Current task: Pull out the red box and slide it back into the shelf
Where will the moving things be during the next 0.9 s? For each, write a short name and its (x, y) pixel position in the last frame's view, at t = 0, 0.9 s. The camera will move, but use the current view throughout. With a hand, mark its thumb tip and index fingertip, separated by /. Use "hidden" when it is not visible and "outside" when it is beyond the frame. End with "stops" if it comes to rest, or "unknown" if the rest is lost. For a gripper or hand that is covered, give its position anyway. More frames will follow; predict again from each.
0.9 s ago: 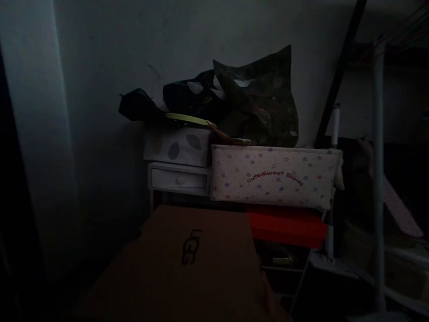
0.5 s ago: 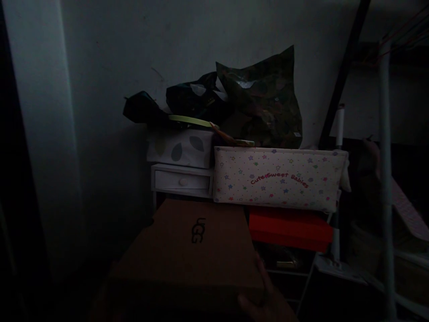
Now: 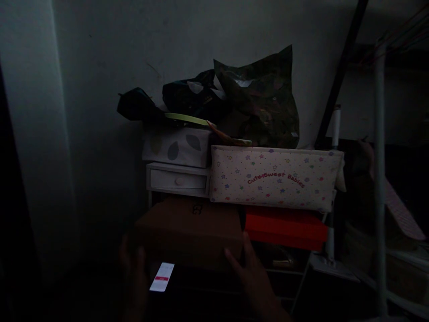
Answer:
brown UGG shoebox: (188, 233) (190, 219)
left hand: (154, 246)/(130, 235) (195, 246)/(187, 226)
right hand: (246, 270)/(227, 252) (258, 242)/(262, 223)

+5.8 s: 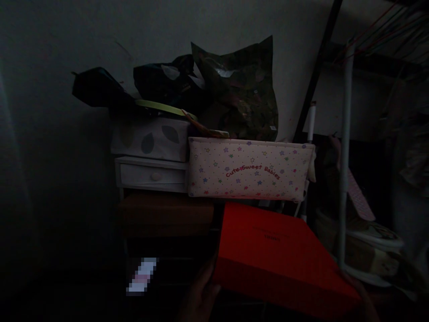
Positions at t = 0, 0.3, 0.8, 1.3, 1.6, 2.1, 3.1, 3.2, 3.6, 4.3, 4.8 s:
red shoebox: (278, 257) (263, 239) (257, 231) (255, 225) (253, 221) (249, 218) stops
black shoe: hidden hidden hidden hidden hidden hidden (210, 252) (210, 252) (208, 249) (204, 250) (197, 251)
left hand: (216, 280)/(218, 257) (216, 258)/(214, 242) (223, 250)/(205, 230) (228, 276)/(228, 242) (227, 273)/(225, 237) (220, 290)/(220, 257) (205, 266)/(206, 249) (207, 264)/(206, 247) (204, 264)/(201, 243) (201, 258)/(199, 243) (170, 247)/(165, 245)
right hand: (342, 271)/(328, 258) (308, 237)/(297, 238) (291, 235)/(288, 229) unknown

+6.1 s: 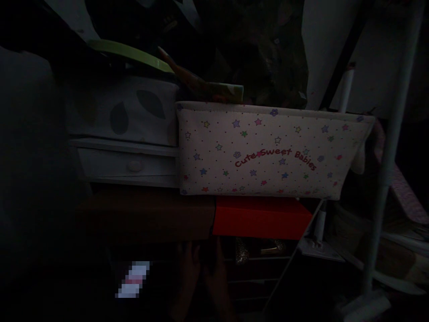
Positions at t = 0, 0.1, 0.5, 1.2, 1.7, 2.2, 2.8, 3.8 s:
glittery heeled shoe: (241, 250) (241, 250) (241, 250) (241, 250) (241, 250) (239, 253) (238, 249) (228, 246)
left hand: (194, 245)/(193, 237) (194, 245)/(193, 237) (193, 244)/(189, 237) (192, 248)/(185, 238) (224, 275)/(224, 266) (240, 274)/(236, 257) (240, 274)/(232, 246) (228, 264)/(222, 246)
right hand: (207, 262)/(218, 238) (207, 262)/(217, 238) (206, 265)/(218, 237) (208, 268)/(219, 238) (248, 257)/(247, 242) (243, 259)/(241, 238) (238, 250)/(241, 236) (227, 244)/(232, 233)

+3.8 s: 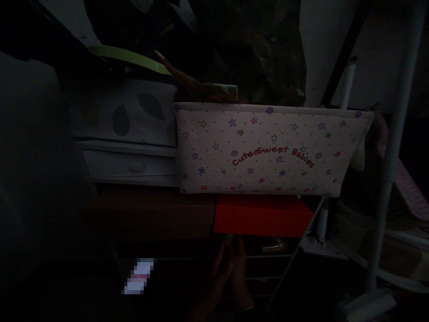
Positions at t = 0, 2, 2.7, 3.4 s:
glittery heeled shoe: (274, 245) (262, 246) (247, 244) (245, 243)
left hand: (229, 261)/(224, 243) (250, 278)/(242, 252) (247, 266)/(240, 244) (246, 267)/(238, 244)
right hand: (228, 241)/(233, 231) (249, 248)/(252, 251) unknown

